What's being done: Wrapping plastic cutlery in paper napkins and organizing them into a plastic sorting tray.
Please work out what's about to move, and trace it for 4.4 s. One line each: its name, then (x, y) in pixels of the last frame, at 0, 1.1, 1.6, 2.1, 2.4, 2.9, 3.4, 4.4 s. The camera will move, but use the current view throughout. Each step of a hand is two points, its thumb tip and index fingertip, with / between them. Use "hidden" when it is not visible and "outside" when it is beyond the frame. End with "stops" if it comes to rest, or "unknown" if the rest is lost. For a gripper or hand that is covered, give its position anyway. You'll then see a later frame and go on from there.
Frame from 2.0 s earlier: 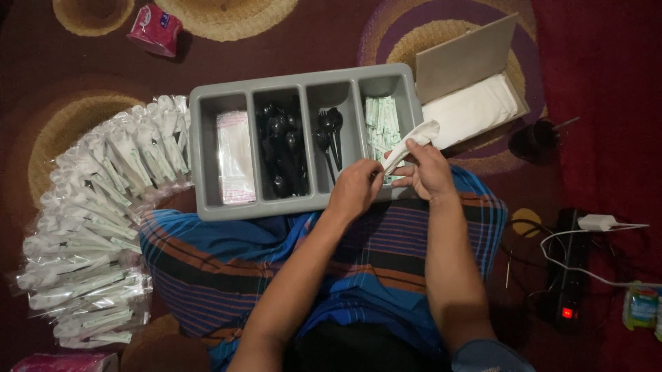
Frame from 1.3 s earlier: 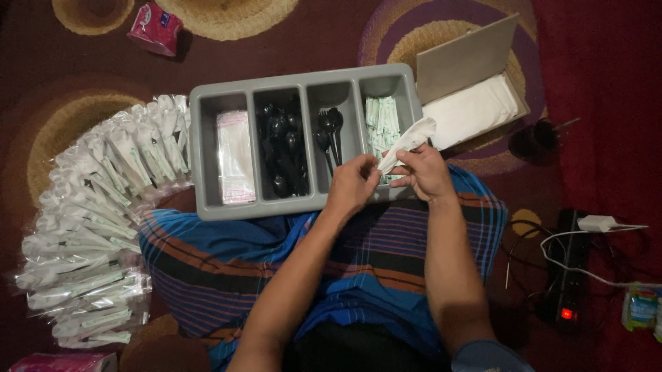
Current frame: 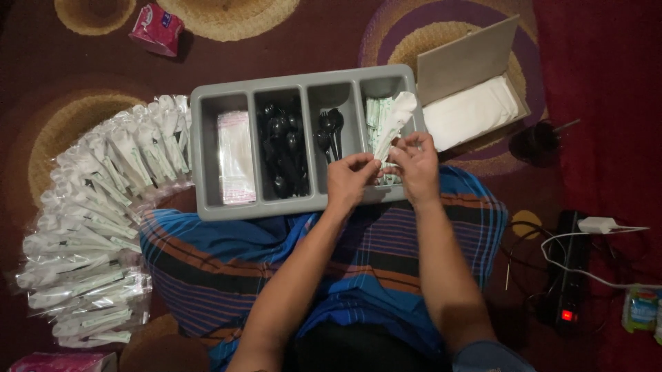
napkin-wrapped cutlery bundle: (393, 126) (401, 130) (404, 127) (403, 126) (400, 127) (393, 131) (389, 133) (372, 145)
clear plastic sleeve: hidden hidden hidden hidden hidden hidden (228, 159) (333, 146)
left hand: (378, 166)/(373, 160) (381, 167)/(375, 160) (379, 166)/(374, 159) (379, 168)/(373, 162) (371, 181)/(366, 176) (243, 187)/(241, 182) (233, 193)/(229, 183) (330, 153)/(316, 134)
right hand: (395, 147)/(409, 137) (385, 154)/(395, 133) (387, 153)/(399, 128) (385, 153)/(400, 127) (384, 152)/(399, 125) (378, 157)/(390, 130) (374, 158)/(388, 131) (362, 179)/(368, 148)

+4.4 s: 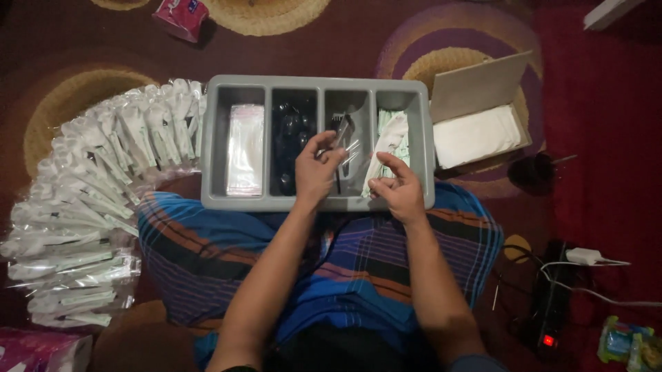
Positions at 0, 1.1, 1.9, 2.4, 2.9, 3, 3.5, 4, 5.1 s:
napkin-wrapped cutlery bundle: (385, 151) (380, 157) (385, 154) (385, 153) (370, 168) (364, 172) (360, 173) (359, 174) (353, 173)
clear plastic sleeve: (346, 148) (351, 162) (358, 167) (357, 158) (341, 121) (343, 119) (348, 125) (353, 144) (345, 149)
left hand: (343, 154)/(331, 134) (363, 162)/(339, 136) (354, 172)/(356, 178) (358, 162)/(356, 161) (348, 129)/(344, 127) (345, 126)/(343, 124) (356, 135)/(350, 131) (359, 157)/(354, 153) (353, 168)/(349, 166)
right hand: (371, 183)/(381, 154) (367, 179)/(378, 154) (372, 175)/(385, 149) (372, 177)/(386, 148) (366, 205)/(368, 175) (362, 207)/(360, 178) (360, 207)/(356, 181) (361, 205)/(355, 181) (360, 203)/(365, 168)

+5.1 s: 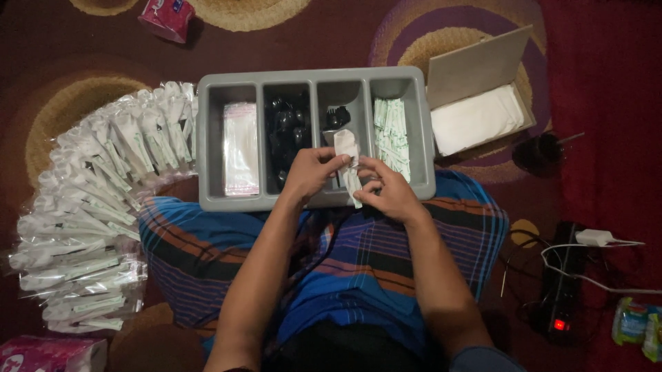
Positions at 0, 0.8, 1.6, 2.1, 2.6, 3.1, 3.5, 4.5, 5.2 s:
napkin-wrapped cutlery bundle: (349, 165) (347, 165) (351, 157) (353, 150) (348, 141) (333, 137) (338, 132) (350, 122) (342, 123)
clear plastic sleeve: (339, 142) (336, 126) (343, 124) (349, 138) (344, 134) (328, 131) (336, 129) (350, 128) (345, 132)
left hand: (348, 160)/(344, 159) (349, 150)/(339, 132) (355, 166)/(348, 148) (361, 171)/(356, 158) (359, 164)/(354, 155) (347, 155)/(341, 149) (355, 155)/(347, 146) (368, 166)/(362, 157) (356, 157)/(352, 158)
right hand: (357, 196)/(360, 159) (354, 196)/(362, 150) (357, 189)/(372, 142) (362, 182)/(382, 134) (359, 178)/(380, 135) (357, 183)/(363, 155) (359, 176)/(365, 154) (370, 167)/(374, 149) (360, 182)/(365, 155)

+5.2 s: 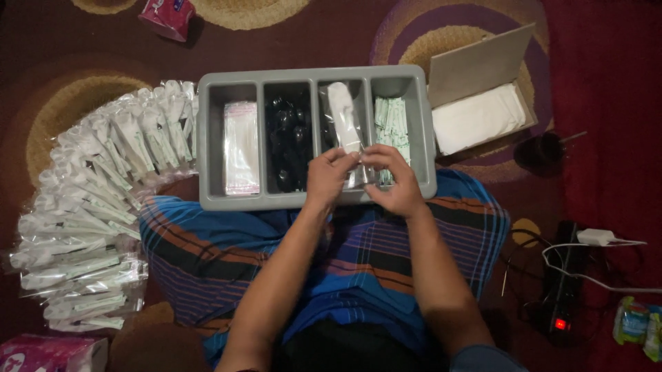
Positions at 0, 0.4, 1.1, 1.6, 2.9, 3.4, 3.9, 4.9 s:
napkin-wrapped cutlery bundle: (344, 122) (373, 180) (359, 195) (358, 185) (142, 124) (115, 130) (106, 148) hidden
clear plastic sleeve: (346, 131) (370, 187) (356, 198) (356, 190) (143, 126) (117, 132) (107, 151) hidden
left hand: (358, 156)/(353, 157) (360, 218)/(355, 219) (343, 225)/(343, 218) (342, 218)/(345, 212) (163, 155)/(155, 152) (142, 160)/(130, 163) (135, 177)/(124, 178) (200, 168)/(194, 169)
right hand: (362, 181)/(366, 155) (405, 147)/(395, 144) (377, 163)/(377, 165) (404, 145)/(404, 149) (344, 169)/(344, 163) (335, 171)/(333, 166) (329, 175)/(327, 168) (462, 129)/(467, 123)

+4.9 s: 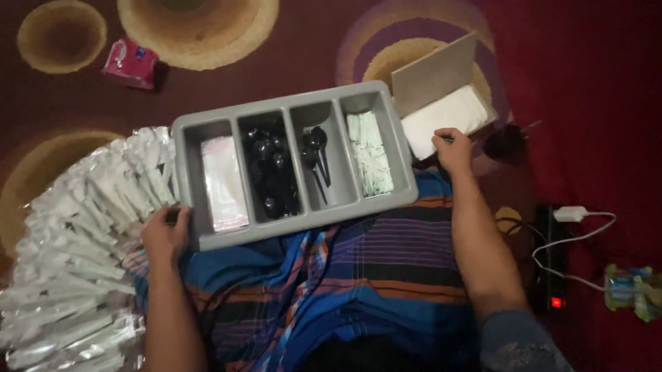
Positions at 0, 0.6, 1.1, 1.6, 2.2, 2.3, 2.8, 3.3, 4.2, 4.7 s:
left hand: (187, 210)/(181, 212) (205, 204)/(195, 205) stops
right hand: (433, 138)/(437, 132) (429, 147)/(436, 140) (436, 141)/(437, 140) (436, 145)/(436, 142) (438, 147)/(439, 140) (439, 146)/(439, 141) (442, 146)/(440, 143) (456, 134)/(459, 128) (455, 145)/(453, 131) (457, 133)/(457, 131)

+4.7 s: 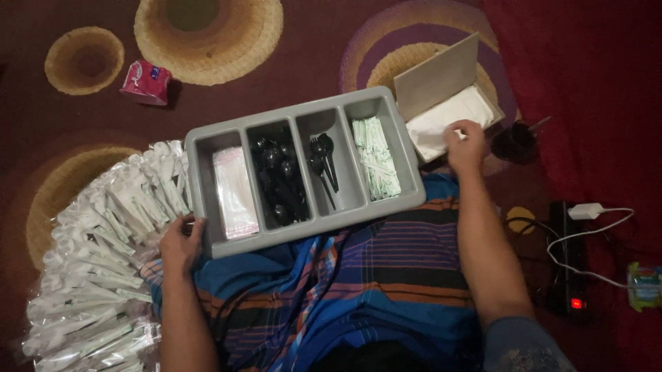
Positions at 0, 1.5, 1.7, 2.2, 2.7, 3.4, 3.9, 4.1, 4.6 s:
white paper napkin: (443, 128) (320, 202) (313, 213) (306, 214) (314, 220) (328, 205) (306, 214) (308, 216) (322, 215)
left hand: (201, 219)/(194, 220) (308, 232)/(296, 220) (302, 230)/(297, 225) (299, 227)/(291, 223) (309, 231)/(302, 225) (311, 233)/(301, 222) (302, 225)/(292, 218) (305, 228)/(294, 220) (312, 232)/(304, 224)
right hand: (449, 132)/(449, 130) (325, 253)/(313, 239) (325, 252)/(315, 237) (337, 258)/(315, 208) (344, 223)/(319, 195) (383, 167)/(381, 151) (358, 248)/(320, 214) (352, 234)/(316, 206) (360, 208)/(331, 182)

